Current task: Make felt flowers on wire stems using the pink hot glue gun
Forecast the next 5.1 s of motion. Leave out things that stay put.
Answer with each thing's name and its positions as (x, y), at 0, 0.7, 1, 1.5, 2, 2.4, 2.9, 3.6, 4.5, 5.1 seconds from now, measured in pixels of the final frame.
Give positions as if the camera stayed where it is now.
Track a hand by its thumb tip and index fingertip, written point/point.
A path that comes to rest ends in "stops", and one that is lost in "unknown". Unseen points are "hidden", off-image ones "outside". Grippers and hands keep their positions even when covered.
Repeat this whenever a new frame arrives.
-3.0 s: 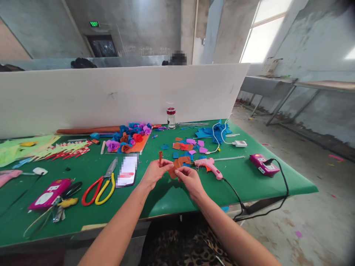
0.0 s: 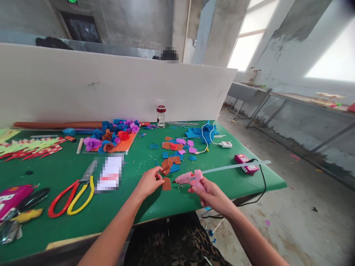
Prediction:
pink hot glue gun: (194, 180) (188, 183) (186, 184) (184, 184) (182, 183) (181, 183) stops
right hand: (192, 187)/(190, 182) (188, 191)/(184, 187) (187, 192)/(184, 190) (185, 191)/(183, 189) (184, 191)/(182, 188) (183, 191)/(181, 189) (184, 192)/(183, 191) stops

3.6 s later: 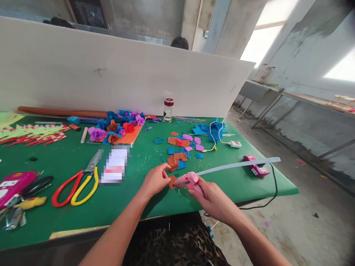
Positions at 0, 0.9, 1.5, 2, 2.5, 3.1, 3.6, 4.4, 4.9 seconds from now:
pink hot glue gun: (189, 181) (188, 182) (187, 182) (187, 180) (190, 179) (193, 179) (192, 179) (187, 181) (200, 176)
right hand: (192, 190)/(190, 189) (189, 190)/(188, 189) (190, 191)/(189, 191) (191, 189)/(190, 189) (193, 187)/(192, 187) (195, 186)/(194, 185) (195, 186)/(193, 185) (190, 189)/(189, 188) (202, 181)/(193, 178)

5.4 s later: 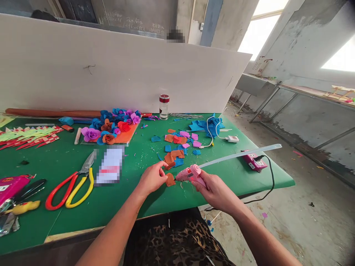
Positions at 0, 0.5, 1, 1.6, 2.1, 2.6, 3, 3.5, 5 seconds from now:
pink hot glue gun: (192, 174) (192, 176) (197, 174) (209, 156) (199, 149) (206, 152) stops
brown felt petal: (170, 180) (171, 179) (170, 180) (165, 167) (163, 141) (159, 140) (171, 133) stops
wire stem with brown felt bud: hidden hidden hidden (157, 151) (152, 124) (150, 128) (154, 129) (159, 130) (167, 136)
left hand: (165, 177)/(169, 168) (165, 177)/(169, 168) (165, 177)/(169, 169) (164, 164)/(162, 157) (160, 136)/(160, 123) (157, 137)/(157, 127) (155, 138)/(156, 135) (163, 138)/(160, 139) (170, 145)/(166, 145)
right hand: (195, 181)/(189, 176) (194, 183)/(189, 179) (198, 181)/(192, 176) (210, 157)/(208, 163) (193, 139)/(193, 143) (160, 140)/(161, 141) (174, 134)/(173, 136) (175, 133)/(172, 135) (174, 134)/(171, 138)

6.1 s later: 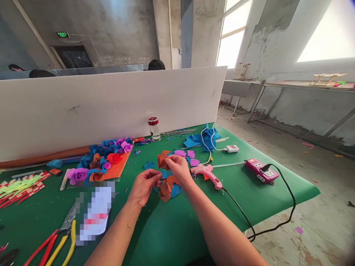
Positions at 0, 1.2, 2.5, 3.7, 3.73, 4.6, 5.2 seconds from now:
brown felt petal: (163, 161) (163, 162) (154, 159) (150, 163) stops
wire stem with brown felt bud: (159, 165) (159, 166) (154, 165) (150, 166) stops
left hand: (163, 175)/(161, 175) (164, 176)/(161, 175) (159, 172)/(157, 172) (150, 168)/(152, 166) (150, 168)/(152, 166) (151, 168)/(152, 166) (148, 167)/(150, 163)
right hand: (167, 161)/(164, 165) (165, 160)/(162, 165) (154, 168)/(156, 169) (152, 170)/(154, 172) stops

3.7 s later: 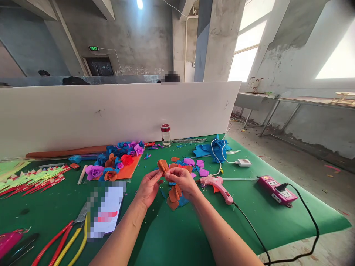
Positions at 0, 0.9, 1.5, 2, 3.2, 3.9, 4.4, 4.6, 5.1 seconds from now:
left hand: (163, 172)/(165, 170) (164, 172)/(164, 170) (162, 170)/(163, 166) (166, 173)/(165, 170) (155, 169)/(154, 173) (164, 172)/(165, 171) (163, 171)/(164, 171) (166, 172)/(167, 174) (168, 175)/(169, 176)
right hand: (165, 174)/(166, 175) (165, 174)/(165, 176) (166, 174)/(167, 176) (166, 174)/(166, 176) (165, 177)/(165, 177) (167, 172)/(169, 172) (167, 170)/(168, 172) (173, 164)/(168, 168) (170, 171)/(166, 172)

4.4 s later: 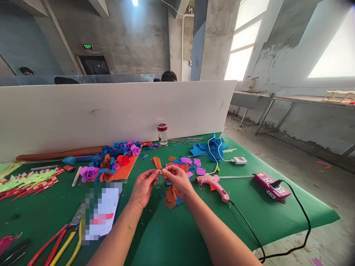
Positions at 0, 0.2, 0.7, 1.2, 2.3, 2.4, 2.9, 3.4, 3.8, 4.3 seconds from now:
left hand: (159, 172)/(160, 172) (162, 173)/(163, 174) (164, 175)/(165, 176) (164, 175)/(165, 177) (166, 175)/(167, 177) (166, 176)/(167, 178) (165, 175)/(166, 175) stops
right hand: (163, 170)/(164, 172) (169, 165)/(165, 169) (167, 171)/(162, 172) stops

